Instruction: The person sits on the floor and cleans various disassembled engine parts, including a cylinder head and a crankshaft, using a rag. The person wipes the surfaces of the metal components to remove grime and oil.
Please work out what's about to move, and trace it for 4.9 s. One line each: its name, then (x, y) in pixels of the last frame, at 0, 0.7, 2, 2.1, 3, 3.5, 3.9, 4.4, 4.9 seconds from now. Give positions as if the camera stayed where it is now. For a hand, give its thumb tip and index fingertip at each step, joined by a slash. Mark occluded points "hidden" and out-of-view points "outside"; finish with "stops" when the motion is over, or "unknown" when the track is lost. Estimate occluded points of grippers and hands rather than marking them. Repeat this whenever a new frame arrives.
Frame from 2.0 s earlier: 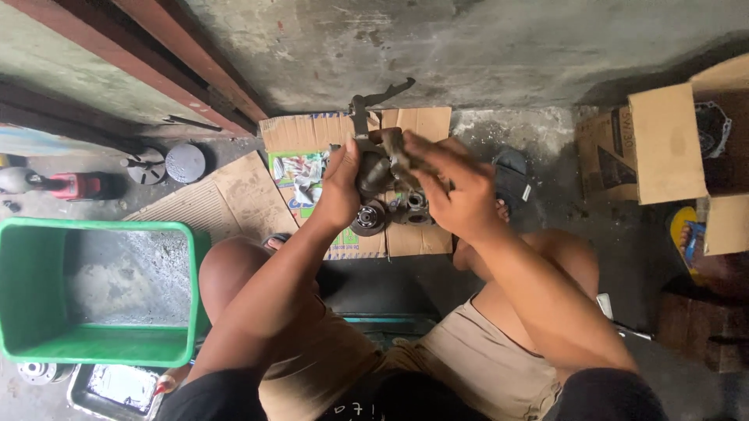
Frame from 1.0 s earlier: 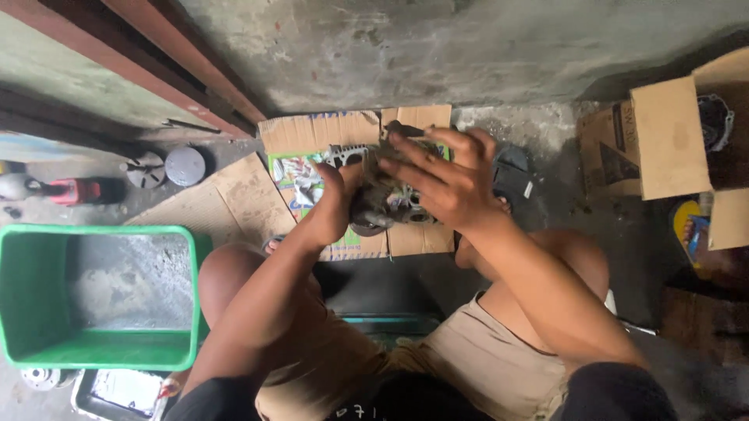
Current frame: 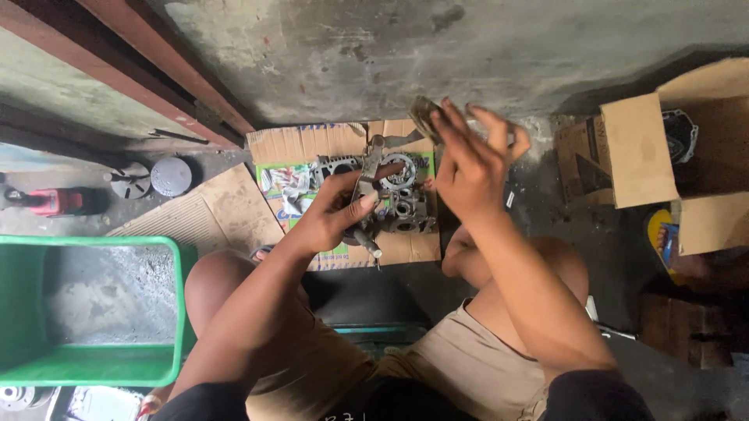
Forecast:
metal gear shift shaft with lever arm and spring: (362, 210) (361, 205) (351, 194) (349, 196) (355, 210) (355, 212) (359, 211) (359, 207) (353, 194)
small dirty brown rag: (426, 117) (426, 120) (393, 140) (376, 163) (387, 158) (393, 158) (410, 126) (422, 131) (399, 153)
left hand: (377, 191)/(392, 170) (368, 181)/(398, 188) (358, 191)/(356, 173) (358, 194)/(353, 174) (370, 206)/(367, 195) (370, 211)/(368, 201) (378, 213)/(373, 202) (386, 203)/(386, 190) (382, 188)/(379, 169)
right hand: (453, 130)/(432, 117) (452, 140)/(436, 123) (419, 152)/(398, 141) (398, 172)/(378, 166) (416, 164)/(391, 168) (418, 162)/(391, 175) (433, 137)/(405, 130) (449, 130)/(430, 125) (406, 163)/(396, 167)

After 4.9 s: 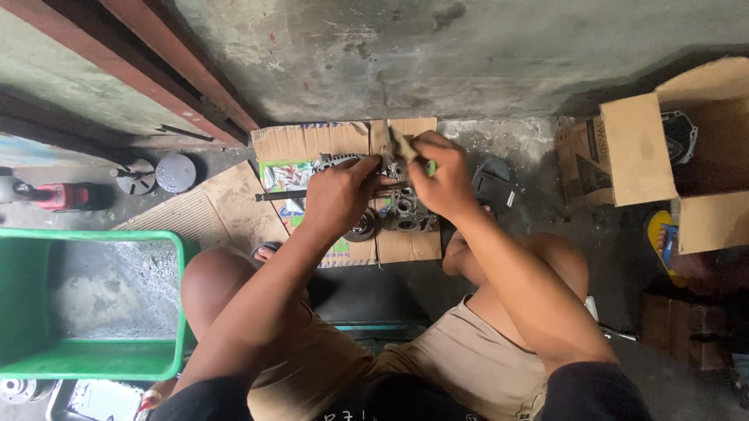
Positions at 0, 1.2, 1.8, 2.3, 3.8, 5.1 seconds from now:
metal gear shift shaft with lever arm and spring: (356, 187) (361, 172) (365, 172) (334, 156) (349, 150) (377, 161)
small dirty brown rag: (401, 147) (388, 181) (385, 174) (452, 133) (374, 178) (392, 170)
left hand: (384, 182)/(382, 163) (359, 143)/(375, 151) (365, 145)/(374, 152) (320, 119)/(345, 130) (334, 120)/(356, 140) (373, 157)/(355, 132)
right hand: (408, 158)/(399, 161) (415, 189)/(404, 193) (388, 180)/(387, 168) (442, 127)/(438, 119) (365, 176)/(363, 163) (368, 169)/(360, 172)

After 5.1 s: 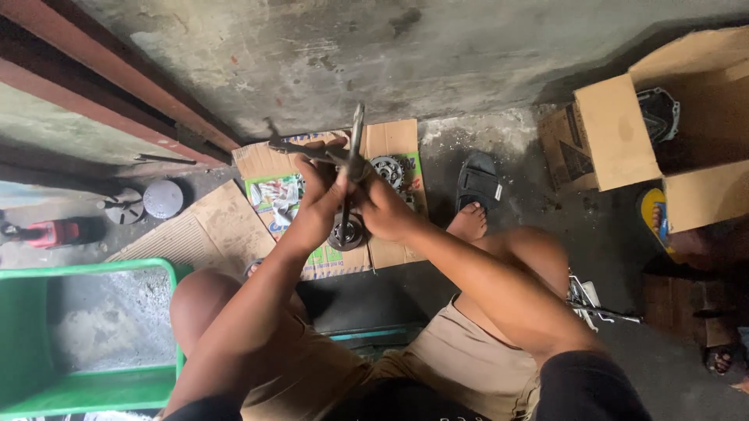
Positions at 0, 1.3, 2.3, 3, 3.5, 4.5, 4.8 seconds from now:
metal gear shift shaft with lever arm and spring: (350, 173) (350, 184) (331, 150) (363, 159) (389, 123) (364, 159) (382, 145)
small dirty brown rag: (363, 181) (357, 219) (376, 172) (378, 169) (405, 133) (379, 181) (396, 162)
left hand: (345, 170)/(325, 146) (355, 198)/(354, 159) (322, 142)/(306, 125) (357, 166)/(342, 142) (337, 165)/(342, 182) (311, 162)/(315, 148) (317, 165)/(326, 149)
right hand: (338, 183)/(331, 187) (348, 208)/(347, 225) (377, 185)/(379, 198) (380, 177)/(379, 164) (395, 134)/(395, 152) (378, 164)/(377, 185) (390, 154)/(389, 170)

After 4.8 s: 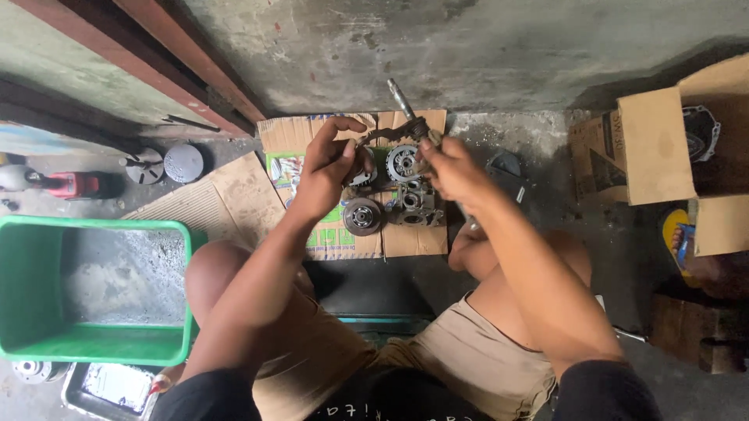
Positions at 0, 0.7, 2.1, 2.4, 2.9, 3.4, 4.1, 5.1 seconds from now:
metal gear shift shaft with lever arm and spring: (419, 131) (417, 137) (385, 154) (375, 150) (372, 149) (378, 149) (370, 142) (375, 147)
small dirty brown rag: (429, 150) (425, 155) (404, 160) (399, 148) (409, 153) (411, 155) (407, 150) (399, 160)
left hand: (352, 144)/(363, 129) (324, 128)/(352, 117) (394, 167)/(371, 151) (384, 161)/(364, 148) (379, 160)/(355, 146) (388, 159)/(363, 148) (380, 148)/(355, 141) (387, 152)/(362, 146)
right hand: (424, 141)/(420, 157) (417, 143)/(412, 162) (412, 168)/(411, 154) (402, 173)/(409, 136) (426, 159)/(422, 149) (396, 165)/(397, 138) (423, 169)/(414, 143) (403, 170)/(402, 146)

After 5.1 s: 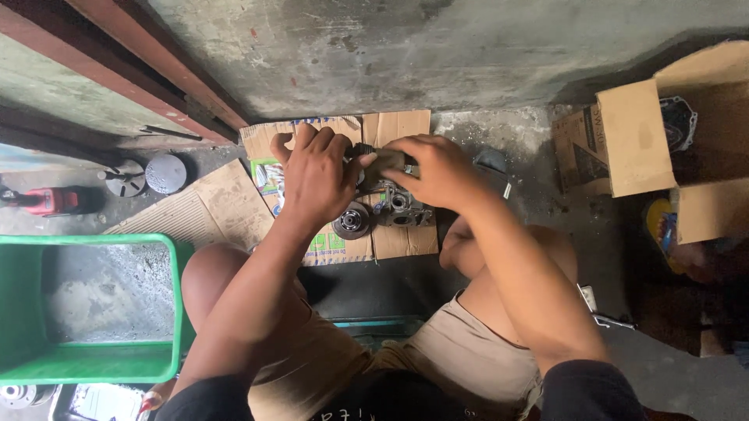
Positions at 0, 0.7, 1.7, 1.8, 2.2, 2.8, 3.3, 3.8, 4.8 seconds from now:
metal gear shift shaft with lever arm and spring: (358, 152) (317, 154) (343, 137) (343, 140) (349, 144) (376, 170) (369, 156) (360, 136) (344, 131)
small dirty brown rag: (384, 164) (397, 150) (431, 116) (436, 122) (436, 134) (435, 117) (380, 146) (439, 109) (390, 103)
left hand: (371, 156)/(346, 152) (335, 146)/(313, 157) (314, 134)/(315, 154) (314, 132)/(314, 152) (316, 136)/(317, 160) (367, 166)/(373, 171) (353, 159)/(360, 177) (342, 139)/(323, 162) (319, 132)/(321, 161)
right hand: (388, 174)/(386, 150) (392, 156)/(390, 142) (441, 108)/(418, 128) (446, 111)/(426, 136) (460, 117)/(439, 153) (422, 129)/(403, 124) (361, 141)/(370, 169) (447, 84)/(422, 108) (390, 116)/(366, 88)

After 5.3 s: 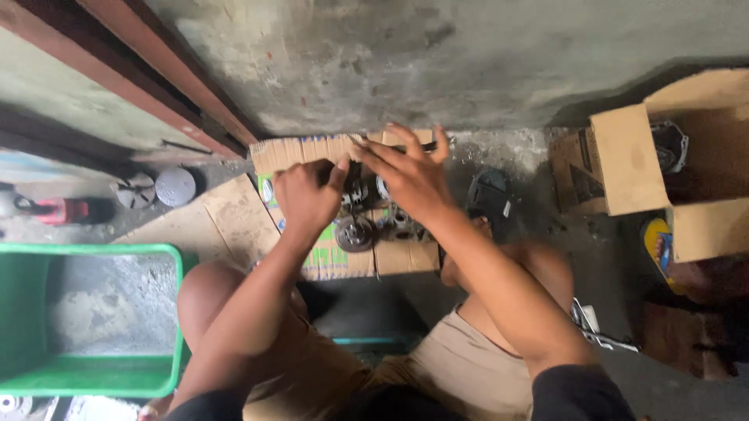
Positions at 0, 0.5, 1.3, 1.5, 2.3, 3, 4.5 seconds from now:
metal gear shift shaft with lever arm and spring: (360, 161) (368, 154) (355, 137) (332, 127) (357, 151) (351, 170) (365, 187)
small dirty brown rag: (365, 150) (441, 132) (349, 168) (366, 159) (389, 183) stops
left hand: (349, 163)/(337, 183) (352, 153)/(342, 175) (332, 149)/(343, 165) (313, 142)/(329, 152) (335, 146)/(324, 182) (332, 162)/(326, 191) (349, 198)/(337, 210)
right hand: (386, 158)/(361, 151) (448, 139)/(443, 120) (377, 177)/(367, 180) (390, 178)/(392, 192) (412, 148)/(408, 108) (389, 159)/(392, 157) (402, 184)/(407, 183)

